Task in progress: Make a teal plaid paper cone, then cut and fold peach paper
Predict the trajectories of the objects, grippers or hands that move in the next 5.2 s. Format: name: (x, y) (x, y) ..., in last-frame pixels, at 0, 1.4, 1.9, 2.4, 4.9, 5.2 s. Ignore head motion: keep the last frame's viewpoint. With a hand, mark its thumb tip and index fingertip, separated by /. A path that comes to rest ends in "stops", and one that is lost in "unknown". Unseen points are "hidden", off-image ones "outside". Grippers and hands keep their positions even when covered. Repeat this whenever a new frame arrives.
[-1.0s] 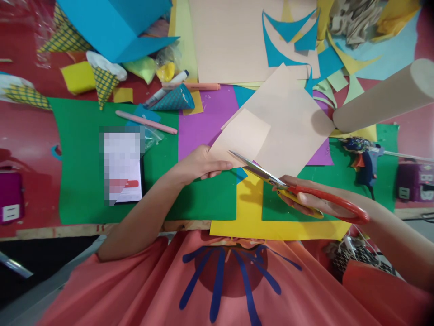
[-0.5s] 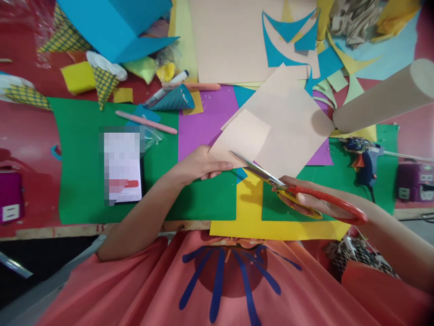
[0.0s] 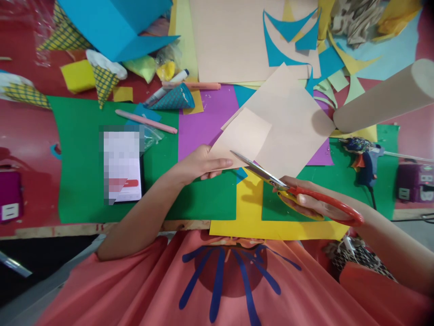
scissors with red and yellow handles: (288, 189) hidden hidden (280, 194) (276, 193) (275, 192)
small folded peach paper piece: (239, 142) (243, 148) (244, 152) (243, 153) (245, 164) (239, 171)
left hand: (235, 164)/(216, 173) (236, 163)/(226, 175) (237, 165)/(226, 180) (238, 165)/(224, 180) (239, 165)/(229, 184) (239, 166)/(226, 186)

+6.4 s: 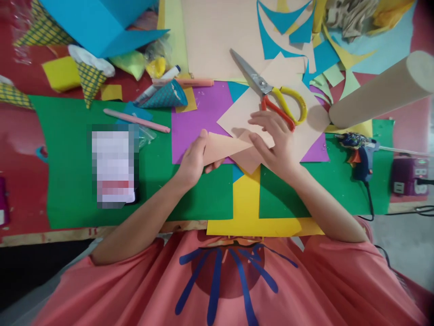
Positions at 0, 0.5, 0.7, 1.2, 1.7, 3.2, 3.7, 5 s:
small folded peach paper piece: (222, 147) (235, 138) (238, 142) (238, 150) (237, 146) (230, 152) (237, 145) (230, 144)
left hand: (200, 120)/(222, 153) (234, 143)/(235, 141) (237, 150)/(241, 137) (235, 145)/(237, 146) (236, 144)/(230, 148) (233, 133)/(227, 140) (239, 153)/(238, 136) (238, 144)/(231, 142)
right hand: (253, 131)/(247, 122) (257, 129)/(249, 129) (253, 134)/(250, 130) (244, 148)/(244, 140) (243, 142)/(249, 147) (239, 168)/(235, 166) (240, 153)/(255, 155) (241, 151)/(247, 153)

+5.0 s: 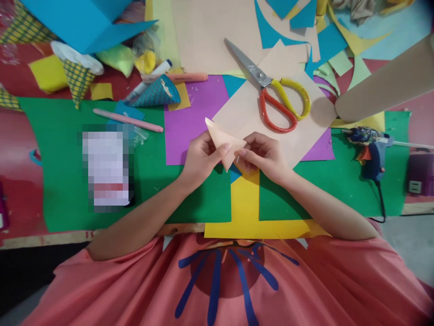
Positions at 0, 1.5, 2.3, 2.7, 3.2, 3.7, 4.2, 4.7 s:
left hand: (233, 142)/(226, 140) (233, 143)/(224, 143) (234, 143)/(223, 147) (235, 144)/(226, 144) (233, 143)/(222, 148) (230, 141)/(219, 146) (228, 138)/(219, 145) (228, 133)/(217, 143)
right hand: (236, 150)/(243, 152) (240, 145)/(244, 149) (238, 146)/(245, 151) (238, 146)/(246, 151) (242, 142)/(250, 149) (243, 140)/(251, 147) stops

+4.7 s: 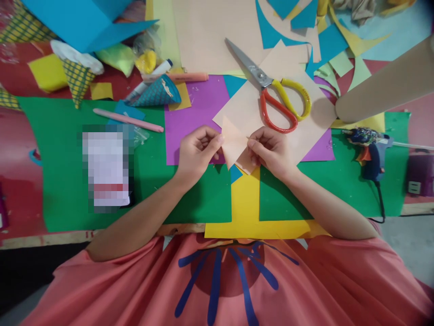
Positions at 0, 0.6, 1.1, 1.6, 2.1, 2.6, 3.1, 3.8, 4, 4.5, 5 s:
small folded peach paper piece: (233, 141) (230, 145) (229, 146) (228, 147) (227, 148) (226, 150) (226, 151) (233, 135) (235, 132) stops
left hand: (229, 134)/(217, 143) (225, 134)/(215, 144) (224, 131)/(214, 142) (222, 129)/(212, 138) (221, 125)/(210, 137) (220, 127)/(209, 134) (212, 119)/(207, 138) (229, 138)/(220, 152) (234, 137)/(222, 153) (232, 139)/(222, 152) (235, 140)/(220, 157)
right hand: (245, 140)/(252, 146) (242, 143)/(251, 148) (242, 146)/(249, 150) (242, 147)/(248, 150) (242, 148)/(248, 151) (239, 150)/(246, 152) (239, 150)/(247, 152) (245, 137)/(252, 144) (246, 134)/(254, 141) (246, 132)/(253, 139) (247, 130)/(252, 137)

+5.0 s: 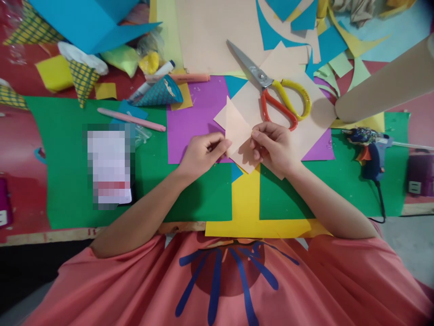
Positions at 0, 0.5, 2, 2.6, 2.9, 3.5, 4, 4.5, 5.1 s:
small folded peach paper piece: (237, 129) (237, 126) (244, 118) (228, 141) (229, 144) (238, 130) (237, 138) (240, 133) (236, 138)
left hand: (236, 139)/(221, 156) (232, 138)/(221, 153) (231, 143)/(219, 153) (235, 139)/(221, 154) (236, 141)/(227, 152) (228, 136)/(221, 135) (225, 140)/(228, 125) (239, 152)/(236, 124) (228, 136)/(230, 124)
right hand: (247, 129)/(253, 136) (248, 129)/(252, 136) (258, 122)/(261, 131) (249, 135)/(246, 142) (244, 142)/(246, 150) (251, 131)/(254, 141) (244, 142)/(246, 147) (246, 137)/(254, 146) (240, 148)/(256, 154)

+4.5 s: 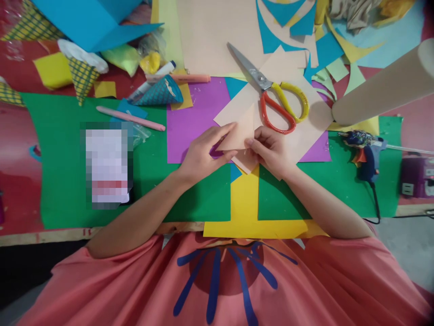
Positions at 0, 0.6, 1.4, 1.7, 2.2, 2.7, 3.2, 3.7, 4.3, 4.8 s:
small folded peach paper piece: (239, 134) (235, 139) (235, 140) (230, 141) (228, 137) (232, 141) (230, 140) (231, 145) (231, 147) (232, 149)
left hand: (238, 152)/(236, 124) (228, 136)/(229, 125) (232, 138)/(235, 126) (226, 140)/(228, 130) (222, 136)/(222, 122) (223, 141)/(223, 125) (228, 162)/(225, 116) (231, 153)/(233, 134) (232, 151)/(233, 139) (231, 152)/(232, 139)
right hand: (245, 138)/(253, 147) (239, 148)/(255, 155) (238, 145)/(248, 144) (238, 141)/(245, 141) (255, 143)/(236, 141) (239, 159)/(238, 151) (240, 148)/(243, 151) (238, 154)/(240, 153) (235, 149)/(242, 130) (236, 149)/(239, 141)

